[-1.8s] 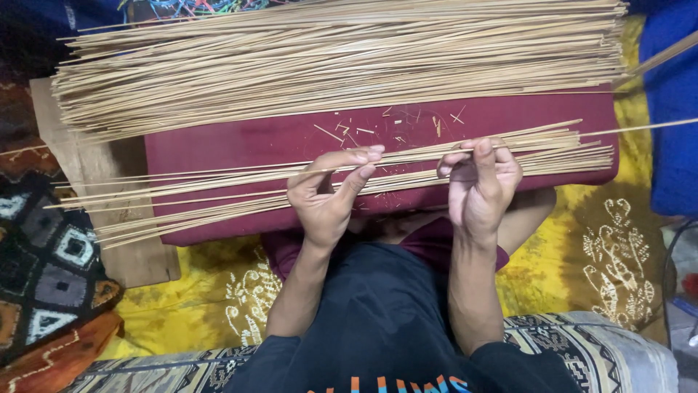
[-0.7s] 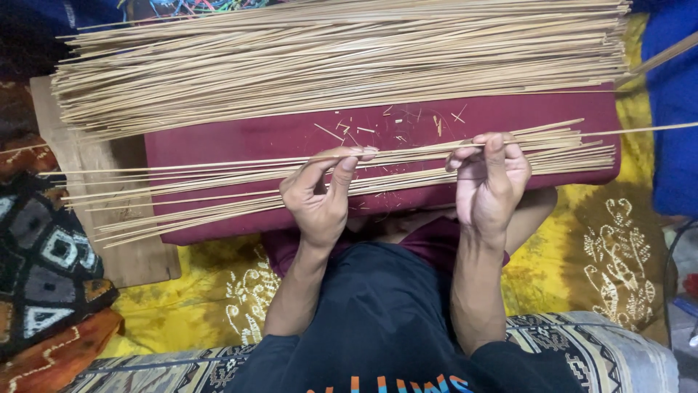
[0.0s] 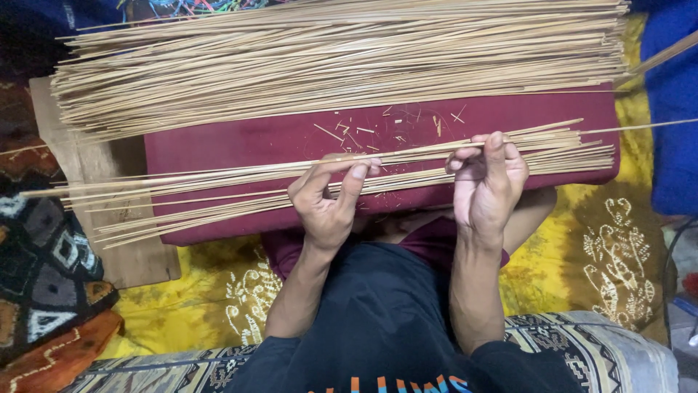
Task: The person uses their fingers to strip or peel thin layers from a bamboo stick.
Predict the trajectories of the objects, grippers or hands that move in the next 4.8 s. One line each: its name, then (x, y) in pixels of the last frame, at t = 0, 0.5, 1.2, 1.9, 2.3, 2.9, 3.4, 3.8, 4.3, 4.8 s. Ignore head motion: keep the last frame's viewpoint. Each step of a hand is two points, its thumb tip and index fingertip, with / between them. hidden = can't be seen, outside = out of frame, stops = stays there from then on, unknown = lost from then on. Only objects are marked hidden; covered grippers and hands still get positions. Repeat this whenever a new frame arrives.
long thin bamboo stick: (387, 154) (386, 161) (387, 154) (383, 162) (382, 158) (383, 163) (389, 168) (388, 167) (392, 168) (392, 175)
left hand: (365, 165)/(367, 165) (368, 166)/(360, 164) (360, 157)/(355, 156) (355, 158)/(355, 165) (360, 161)/(355, 162) (361, 166)/(371, 164) (355, 166)/(369, 171) (367, 166)/(371, 170) (384, 170)/(379, 167) (372, 173)/(373, 178)
right hand: (499, 137)/(479, 139) (497, 138)/(479, 142) (496, 145)/(476, 147) (485, 142)/(469, 146) (488, 137)/(472, 142) (481, 142)/(470, 152) (481, 148)/(473, 166) (477, 149)/(469, 167) (482, 146)/(478, 168) (477, 149)/(473, 176)

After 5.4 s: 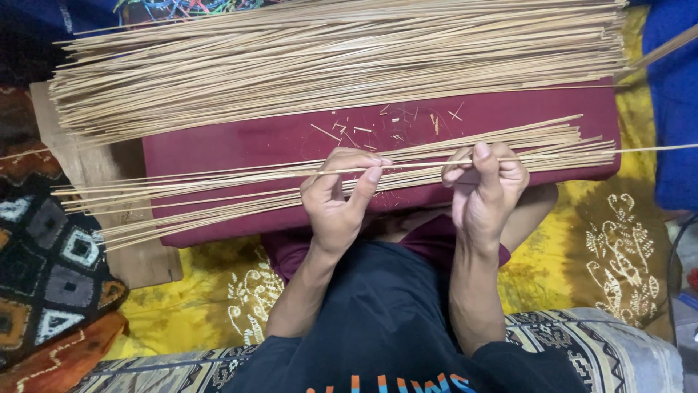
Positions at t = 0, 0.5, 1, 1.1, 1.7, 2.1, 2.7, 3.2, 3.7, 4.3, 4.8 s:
long thin bamboo stick: (393, 166) (394, 166) (395, 166) (392, 166) (375, 173) (367, 173) (367, 178) (373, 175) (368, 169) (370, 180) (369, 173)
left hand: (381, 166)/(378, 163) (383, 164)/(357, 159) (398, 164)/(376, 158) (392, 162)/(369, 159) (387, 169)/(373, 166) (374, 167)/(364, 167) (383, 175)/(381, 170) (390, 169)/(384, 169) (386, 164)/(383, 163) (402, 173)/(399, 167) (391, 168)/(387, 165)
right hand: (480, 144)/(469, 168) (456, 154)/(454, 177) (454, 151)/(441, 164) (462, 148)/(446, 159) (437, 159)/(423, 167) (414, 174)/(411, 166) (399, 173)/(401, 170) (416, 154)/(409, 164) (397, 170)/(393, 174) (409, 159)/(408, 162) (391, 175)/(395, 182)

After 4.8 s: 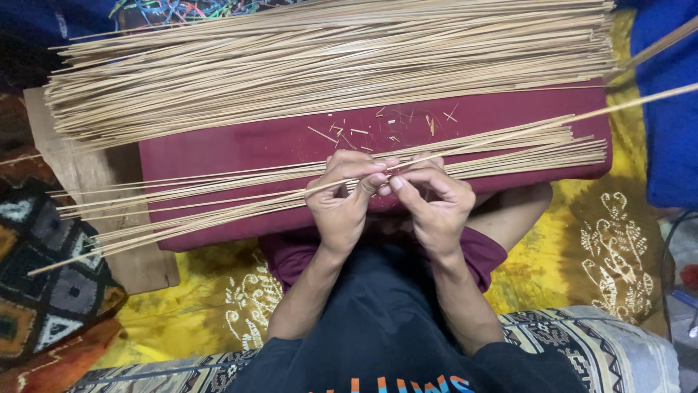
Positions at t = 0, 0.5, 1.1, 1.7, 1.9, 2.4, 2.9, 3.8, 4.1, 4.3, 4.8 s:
long thin bamboo stick: (365, 176) (361, 173) (366, 172) (370, 173) (371, 175) (372, 170) (358, 179) (358, 174) (347, 176) (336, 179) (307, 172)
left hand: (387, 170)/(383, 167) (392, 169)/(385, 171) (380, 168)/(373, 169) (386, 169)/(365, 167) (390, 173)/(359, 160) (390, 168)/(353, 163) (399, 168)/(366, 174) (375, 169)/(342, 171) (375, 169)/(341, 170) (390, 172)/(356, 166) (366, 164)/(341, 167)
right hand: (388, 177)/(391, 184) (423, 173)/(414, 171) (431, 179)/(425, 170) (439, 176)/(428, 172) (435, 179)/(427, 175) (437, 179)/(428, 175) (432, 165)/(427, 166) (421, 178)/(414, 170) (425, 175)/(420, 167) (424, 171)/(416, 171) (427, 182)/(423, 167)

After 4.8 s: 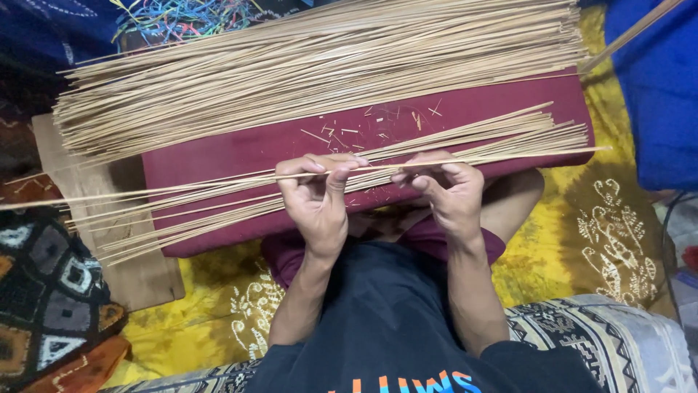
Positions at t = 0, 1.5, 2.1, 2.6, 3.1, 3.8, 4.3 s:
long thin bamboo stick: (294, 176) (283, 189) (271, 202) (255, 203) (249, 211) (233, 200) (238, 212)
left hand: (347, 164)/(324, 169) (363, 171)/(335, 173) (370, 173)/(347, 180) (357, 171)/(336, 178) (369, 172)/(349, 180) (343, 171)/(315, 176) (356, 175)/(331, 181)
right hand: (410, 179)/(405, 166) (387, 178)/(388, 179) (406, 162)/(398, 165) (406, 170)/(398, 175) (392, 167)/(387, 172) (396, 176)/(390, 167) (394, 165)/(390, 167)

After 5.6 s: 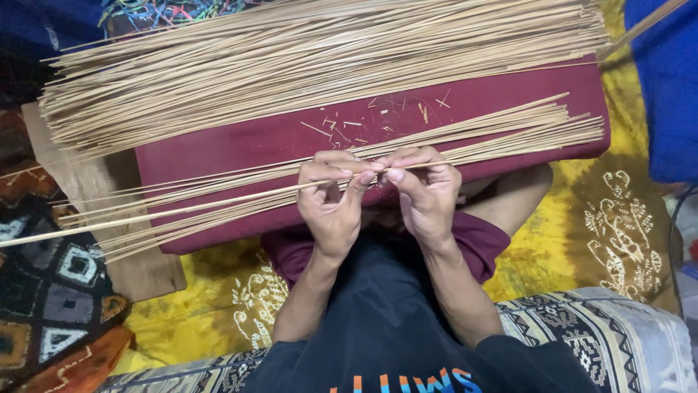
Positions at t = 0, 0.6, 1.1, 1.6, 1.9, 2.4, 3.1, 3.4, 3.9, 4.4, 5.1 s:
long thin bamboo stick: (240, 199) (248, 189) (263, 187) (268, 174) (259, 175) (255, 188) (252, 183) (244, 185) (243, 184) (245, 183) (252, 184)
left hand: (374, 169)/(352, 179) (360, 163)/(336, 170) (383, 169)/(369, 155) (364, 164)/(357, 159) (353, 160)/(336, 163) (383, 169)/(348, 168) (363, 163)/(329, 170) (375, 164)/(326, 162) (369, 163)/(332, 164) (368, 165)/(338, 165) (386, 161)/(360, 164)
right hand: (387, 172)/(395, 167) (453, 142)/(426, 156) (438, 148)/(419, 158) (434, 149)/(418, 158) (397, 184)/(393, 164) (402, 175)/(396, 167) (416, 163)/(407, 160) (436, 156)/(418, 158) (448, 158)/(414, 167) (460, 155)/(433, 164) (468, 154)/(448, 162)

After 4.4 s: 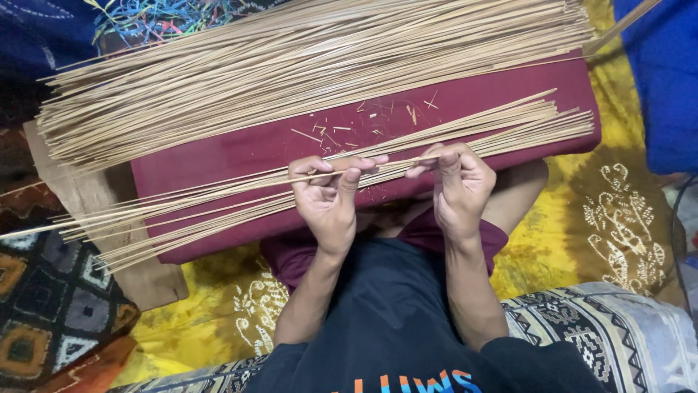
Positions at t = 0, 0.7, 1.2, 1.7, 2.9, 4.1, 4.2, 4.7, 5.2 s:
left hand: (360, 165)/(331, 166) (377, 161)/(352, 165) (373, 161)/(349, 165) (376, 163)/(354, 163) (378, 167)/(355, 171) (371, 163)/(349, 170) (366, 165)/(345, 169) (369, 165)/(347, 170) (372, 166)/(351, 173)
right hand: (452, 153)/(427, 163) (460, 151)/(442, 160) (440, 162)/(427, 168) (438, 157)/(428, 164) (449, 153)/(432, 163) (429, 159)/(427, 162) (418, 168)/(418, 173) (426, 162)/(437, 162) (430, 156)/(438, 159)

